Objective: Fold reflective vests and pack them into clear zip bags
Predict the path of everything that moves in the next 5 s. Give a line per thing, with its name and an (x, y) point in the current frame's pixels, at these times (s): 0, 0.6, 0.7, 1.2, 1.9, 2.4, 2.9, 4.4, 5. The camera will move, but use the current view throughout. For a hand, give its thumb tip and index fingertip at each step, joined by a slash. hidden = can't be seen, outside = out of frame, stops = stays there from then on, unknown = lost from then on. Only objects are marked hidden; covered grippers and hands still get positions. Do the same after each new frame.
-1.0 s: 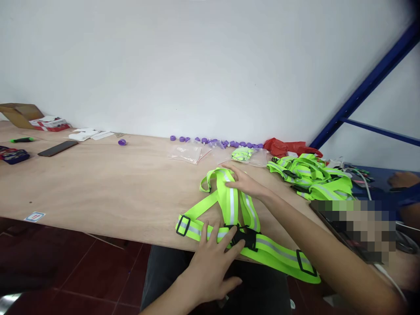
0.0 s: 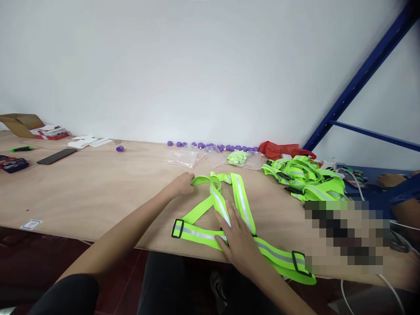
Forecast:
neon green reflective strap vest: (226, 217) (227, 217) (229, 216) (232, 217) (230, 218) (232, 220) (233, 220) (236, 215) (234, 219)
left hand: (194, 188)/(192, 185) (198, 161)/(191, 155) (200, 157)/(194, 151) (219, 145)/(217, 140) (210, 163)/(209, 161) (228, 209)/(232, 190) (227, 209)/(230, 192) (227, 209)/(229, 192) (218, 199)/(222, 197)
right hand: (218, 234)/(212, 211) (221, 238)/(213, 214) (221, 239)/(214, 214) (232, 174)/(229, 168) (228, 179)/(228, 173) (234, 175)/(234, 168) (234, 174)/(230, 171) (265, 153)/(264, 152) (247, 171)/(251, 162)

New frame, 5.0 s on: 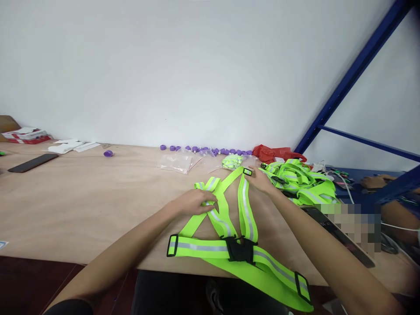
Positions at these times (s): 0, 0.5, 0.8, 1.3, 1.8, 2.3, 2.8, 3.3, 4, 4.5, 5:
neon green reflective strap vest: (231, 227) (229, 227) (228, 224) (226, 221) (228, 223) (230, 227) (228, 209) (225, 220) (225, 207) (224, 207) (225, 203)
left hand: (214, 207)/(218, 205) (211, 191)/(209, 194) (203, 151)/(204, 152) (204, 159)/(202, 156) (207, 169)/(202, 162) (176, 266)/(188, 250) (165, 230)/(172, 223) (165, 241)/(167, 224) (164, 229)/(176, 214) (167, 219)/(173, 209) (170, 218)/(171, 209)
right hand: (243, 176)/(247, 167) (233, 261)/(227, 243) (228, 265)/(222, 242) (235, 278)/(223, 250) (272, 260)/(266, 228) (287, 265)/(284, 251) (291, 228)/(284, 211) (287, 261)/(278, 239) (287, 234)/(282, 216) (283, 230)/(276, 217) (281, 231)/(279, 214)

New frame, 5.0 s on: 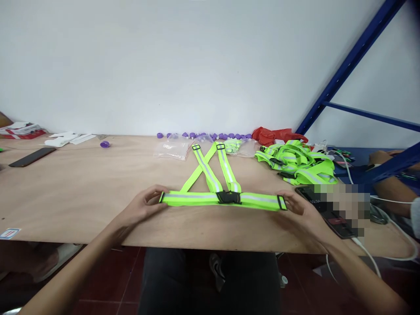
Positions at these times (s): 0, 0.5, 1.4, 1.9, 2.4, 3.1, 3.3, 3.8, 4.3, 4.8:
neon green reflective strap vest: (222, 186) (220, 195) (220, 197) (221, 195) (223, 193) (221, 197) (222, 196) (222, 196) (229, 191) (225, 191)
left hand: (168, 201)/(170, 193) (194, 199)/(203, 198) (205, 179)/(207, 172) (167, 218)/(173, 200) (164, 222)/(172, 209) (163, 224)/(173, 208) (166, 224)/(176, 208) (166, 220)/(174, 203) (253, 196)/(241, 185) (243, 220)/(240, 213)
right hand: (277, 208)/(276, 194) (246, 219)/(240, 210) (235, 221)/(231, 218) (277, 229)/(274, 208) (292, 213)/(285, 200) (284, 220)/(276, 210) (281, 220)/(273, 215) (214, 243)/(211, 222) (216, 242)/(212, 224) (271, 224)/(267, 206)

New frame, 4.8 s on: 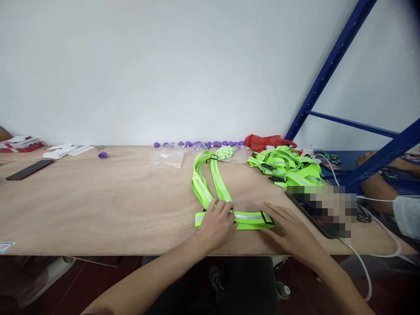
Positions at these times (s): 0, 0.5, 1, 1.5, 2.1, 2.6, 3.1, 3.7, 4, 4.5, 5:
neon green reflective strap vest: (219, 197) (219, 197) (210, 190) (211, 191) (215, 217) (214, 213) (215, 208) (216, 216) (217, 223) (221, 207) (220, 226)
left hand: (236, 225)/(234, 218) (238, 245)/(233, 217) (231, 254)/(232, 240) (209, 234)/(217, 218) (206, 269)/(217, 246) (213, 240)/(219, 236) (211, 215)/(208, 207) (212, 235)/(212, 218) (215, 260)/(215, 232) (212, 207)/(210, 203) (215, 243)/(211, 224)
right hand: (263, 228)/(259, 209) (260, 214)/(256, 201) (210, 223)/(200, 215) (213, 214)/(202, 206) (227, 262)/(218, 239) (233, 240)/(225, 230) (223, 215)/(225, 210) (226, 258)/(223, 233) (236, 250)/(227, 239) (229, 206)/(229, 202) (229, 261)/(229, 230)

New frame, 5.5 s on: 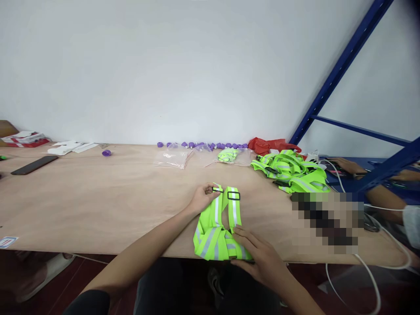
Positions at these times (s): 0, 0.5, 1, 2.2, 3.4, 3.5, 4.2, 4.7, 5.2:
neon green reflective strap vest: (220, 229) (218, 231) (220, 218) (222, 208) (221, 210) (221, 209) (223, 213) (221, 211) (223, 209)
left hand: (219, 192)/(219, 189) (214, 201)/(214, 203) (212, 239)/(217, 224) (221, 187)/(219, 194) (218, 190)/(217, 191) (219, 189)/(219, 190) (221, 233)/(226, 225) (230, 230)/(236, 229) (224, 222)/(234, 222)
right hand: (233, 256)/(231, 235) (234, 256)/(229, 238) (232, 227)/(229, 219) (233, 211)/(226, 211) (225, 225)/(224, 214) (227, 222)/(226, 215) (223, 225)/(226, 202) (228, 215)/(217, 198) (224, 212)/(219, 200)

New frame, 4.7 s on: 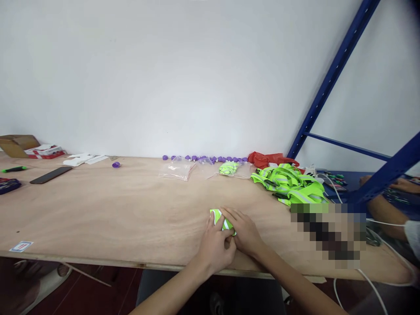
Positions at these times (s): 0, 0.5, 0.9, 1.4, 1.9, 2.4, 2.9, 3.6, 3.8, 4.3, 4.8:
neon green reflective strap vest: (223, 221) (225, 219) (234, 210) (247, 216) (242, 211) (237, 205) (250, 211) (257, 232) (257, 231) (248, 223) (248, 220)
clear plastic zip bag: (207, 170) (207, 170) (207, 170) (207, 170) (207, 170) (207, 170) (207, 170) (208, 172) (208, 171) (228, 194) (221, 192)
left hand: (231, 240)/(237, 239) (226, 231)/(235, 231) (223, 213)/(226, 197) (249, 239)/(252, 195) (244, 234)/(243, 191) (238, 220)/(237, 184) (244, 213)/(244, 178) (212, 178)/(208, 183) (210, 176)/(211, 175) (225, 209)/(234, 194) (231, 223)/(245, 206)
right hand: (230, 226)/(219, 208) (226, 223)/(221, 211) (232, 214)/(233, 202) (249, 205)/(238, 204) (238, 214)/(241, 207) (232, 203)/(236, 185) (255, 205)/(257, 195) (261, 226)/(261, 215) (262, 224)/(261, 213) (252, 233)/(244, 214) (252, 227)/(235, 211)

